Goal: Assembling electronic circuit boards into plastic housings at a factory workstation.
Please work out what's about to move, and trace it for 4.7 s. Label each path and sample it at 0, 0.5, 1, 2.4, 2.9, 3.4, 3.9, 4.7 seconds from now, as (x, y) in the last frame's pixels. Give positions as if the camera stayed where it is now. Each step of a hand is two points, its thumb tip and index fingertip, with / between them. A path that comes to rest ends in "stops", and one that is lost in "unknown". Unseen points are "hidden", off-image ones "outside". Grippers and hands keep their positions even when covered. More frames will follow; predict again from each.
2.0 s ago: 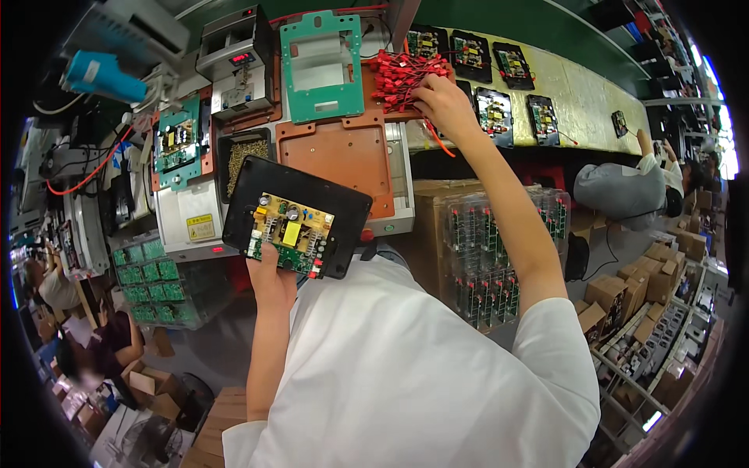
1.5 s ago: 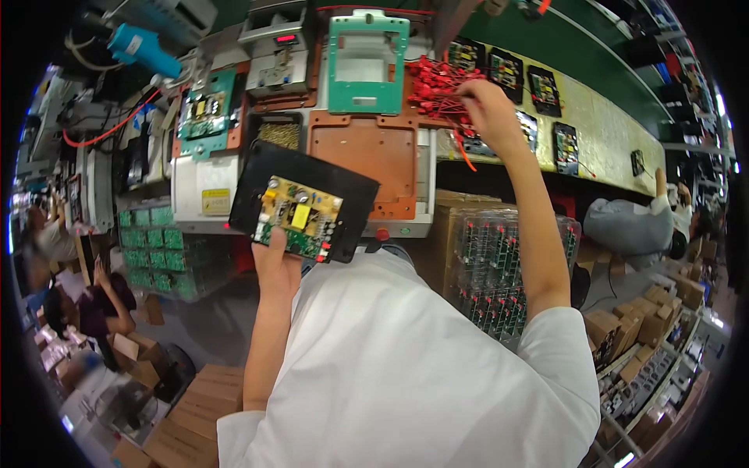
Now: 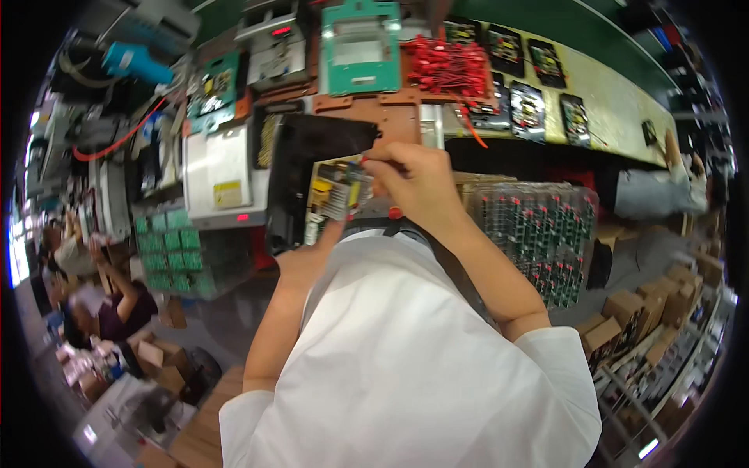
black housing with mounted circuit boards: (318, 185) (422, 161) (583, 102) hidden hidden hidden hidden hidden
red connector wire: (366, 163) (493, 158) (606, 109) hidden hidden hidden hidden hidden
black plastic housing: hidden hidden hidden (141, 186) (150, 185) (331, 142) (351, 145) (324, 148)
narrow green circuit board: hidden hidden hidden hidden hidden hidden (518, 210) (354, 162)
left hand: (341, 214)/(312, 182) (406, 181)/(407, 171) (364, 218)/(370, 198) (135, 185)/(128, 182) (252, 209)/(254, 183) (310, 172)/(322, 148) (332, 177)/(340, 164) (344, 163)/(350, 148)
right hand: (371, 166)/(368, 160) (475, 186)/(468, 169) (594, 137)/(589, 144) (569, 210)/(569, 202) (513, 248)/(515, 239) (501, 233)/(506, 225) (513, 200)/(519, 194) (389, 160)/(387, 143)

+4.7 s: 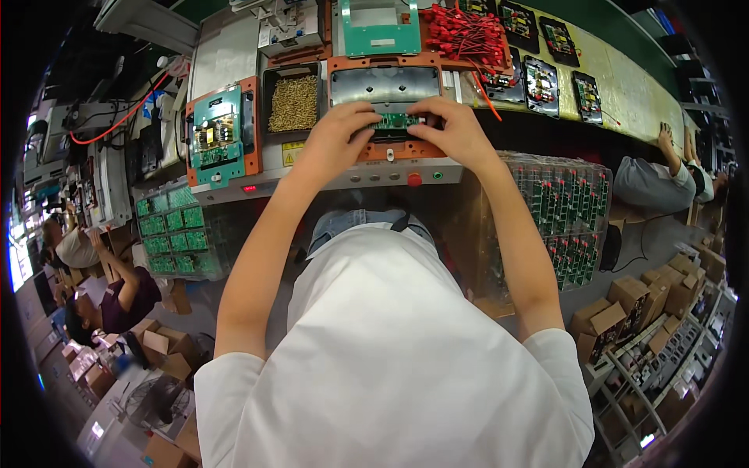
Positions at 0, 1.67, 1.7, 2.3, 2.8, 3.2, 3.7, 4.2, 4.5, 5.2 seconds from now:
narrow green circuit board: (397, 121) (378, 59) stops
yellow power circuit board: hidden hidden hidden hidden (226, 194) (221, 200) (380, 100) (376, 108) (380, 110) (377, 37)
teal hinged fixture lid: (379, 20) (374, 109) (373, 109) (379, 44) stops
left hand: (368, 132)/(375, 116) (374, 152)/(358, 170) (374, 154)/(353, 169) (224, 185)/(222, 184) (238, 198)/(237, 195) (226, 178)/(242, 175) (364, 112)/(357, 94) (364, 126)/(358, 106) (372, 129)/(367, 107) (245, 175)/(239, 165)
right hand: (414, 131)/(412, 114) (418, 137)/(409, 124) (406, 153)/(397, 138) (470, 122)/(469, 109) (442, 176)/(436, 167) (337, 217)/(327, 191) (411, 112)/(420, 89) (408, 122)/(408, 98) (413, 128)/(415, 103) (388, 182)/(402, 192)

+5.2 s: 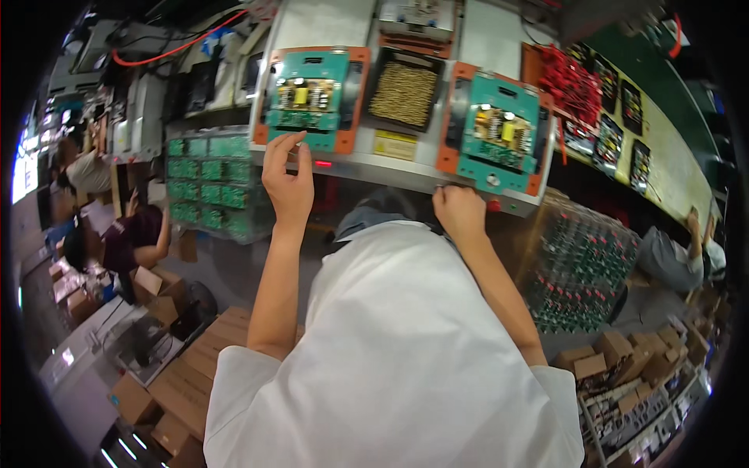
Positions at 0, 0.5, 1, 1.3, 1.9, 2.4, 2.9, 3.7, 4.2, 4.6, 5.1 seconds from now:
black housing with mounted circuit boards: (305, 98) (305, 98) (305, 98) (312, 122) (360, 158) (386, 175) (396, 164) (433, 148) (427, 148) (426, 166) (425, 144)
red connector wire: hidden hidden hidden hidden hidden (544, 80) (568, 71) (491, 162) (469, 161) (456, 169) (459, 185)
teal hinged fixture lid: (305, 101) (323, 100) (353, 3) (321, 22) stops
left hand: (306, 145)/(302, 133) (331, 152)/(324, 138) outside (302, 18)/outside (303, 173)/(319, 143) (339, 185)/(340, 151) (349, 173)/(346, 138) (390, 163)/(382, 125) (397, 178)/(376, 138) (401, 193)/(380, 155) (384, 153)/(375, 118)
right hand: (438, 187)/(448, 200) (450, 193)/(459, 200) (401, 110)/(395, 95) (331, 99)/(328, 91) (390, 127)/(394, 120) (538, 89)/(540, 86) (567, 67)/(567, 69) (483, 166)/(480, 150) (474, 155)/(469, 165) (458, 151)/(453, 163) (490, 152)/(486, 138)

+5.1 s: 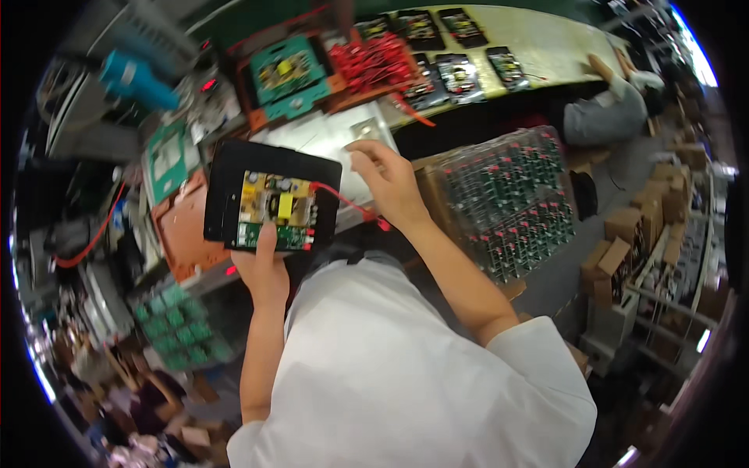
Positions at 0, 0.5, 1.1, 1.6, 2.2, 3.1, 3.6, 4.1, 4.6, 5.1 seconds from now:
black housing with mounted circuit boards: (274, 199) (464, 113) (542, 16) stops
red connector wire: (350, 204) (487, 113) hidden hidden hidden hidden hidden hidden (570, 31) hidden
black plastic housing: hidden hidden hidden (120, 261) (138, 253) (218, 195) (198, 220) (189, 227) (190, 220) (181, 230)
narrow green circuit board: hidden hidden hidden hidden hidden hidden hidden hidden (482, 169) (256, 234)
left hand: (268, 223)/(250, 198) (353, 238)/(360, 217) (298, 220)/(296, 196) (161, 226)/(153, 223) (148, 261)/(141, 259) (239, 223)/(238, 203) (206, 252)/(200, 236) (187, 255)/(189, 241) (186, 247)/(187, 237) (260, 224)/(275, 211)
right hand: (356, 157)/(350, 147) (471, 140)/(469, 132) (538, 96)/(538, 90) (521, 93)/(524, 87) (503, 156)/(502, 152) (498, 142)/(494, 134) (520, 164)/(517, 155) (537, 173)/(539, 168) (470, 169)/(468, 164) (323, 203)/(316, 188)

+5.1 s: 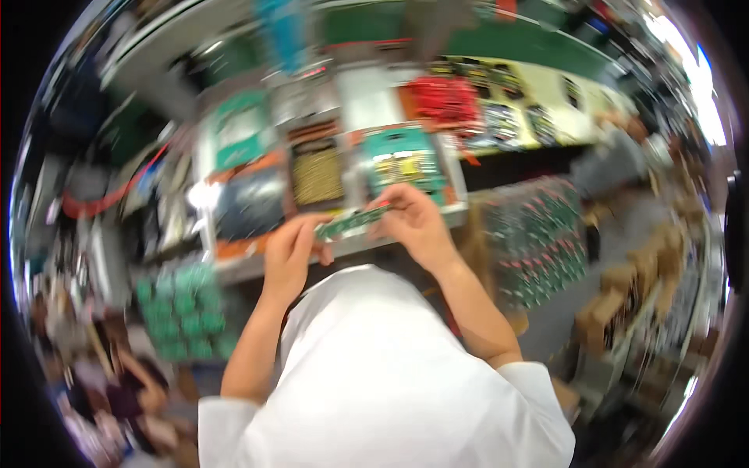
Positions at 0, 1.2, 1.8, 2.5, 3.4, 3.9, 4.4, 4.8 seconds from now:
teal hinged fixture lid: (241, 128) (260, 120) (238, 211) (226, 218) stops
narrow green circuit board: (353, 221) (228, 235) stops
yellow power circuit board: hidden hidden hidden (214, 289) (267, 203) (273, 198) (219, 157) (219, 157)
left hand: (313, 225)/(326, 217) (271, 222)/(268, 216) (272, 234)/(262, 261) (224, 290)/(206, 283) (253, 187)/(251, 181) (274, 211)/(268, 200) (255, 218)/(246, 202) (248, 278)/(226, 265)
right hand: (382, 217)/(377, 202) (299, 123)/(305, 105) (301, 222)/(293, 211) (326, 209)/(318, 198) (296, 211)/(290, 188) (305, 203)/(298, 180) (306, 190)/(299, 168) unknown

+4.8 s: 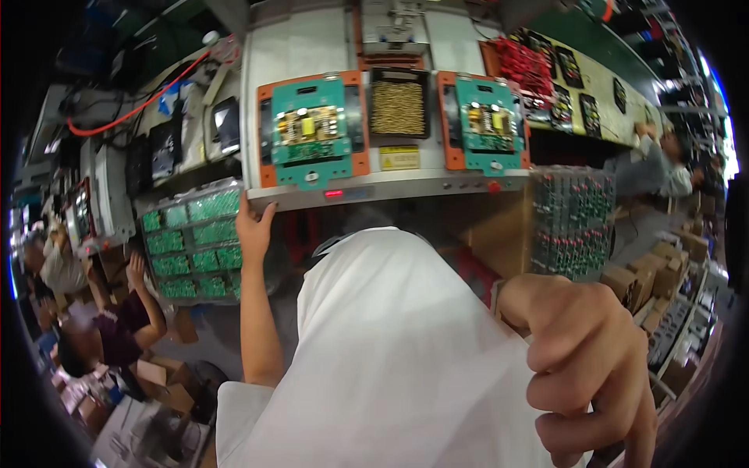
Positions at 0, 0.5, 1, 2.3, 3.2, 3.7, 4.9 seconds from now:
black plastic housing: (489, 123) (489, 123) (489, 123) (489, 123) (447, 132) (460, 138) (311, 167)
narrow green circuit board: (489, 144) (489, 144) (489, 144) hidden (451, 150) (445, 170) (304, 210)
yellow power circuit board: (489, 121) (489, 121) (489, 121) (489, 121) (448, 126) (459, 139) (301, 170)
teal hinged fixture lid: (489, 125) (489, 125) (489, 125) (459, 130) (425, 38) stops
left hand: (273, 205)/(250, 188) (201, 202)/(191, 194) (267, 160)/(270, 146) (295, 162)/(302, 156) (289, 183)/(294, 175) (371, 178)/(366, 146) (269, 195)/(279, 168)

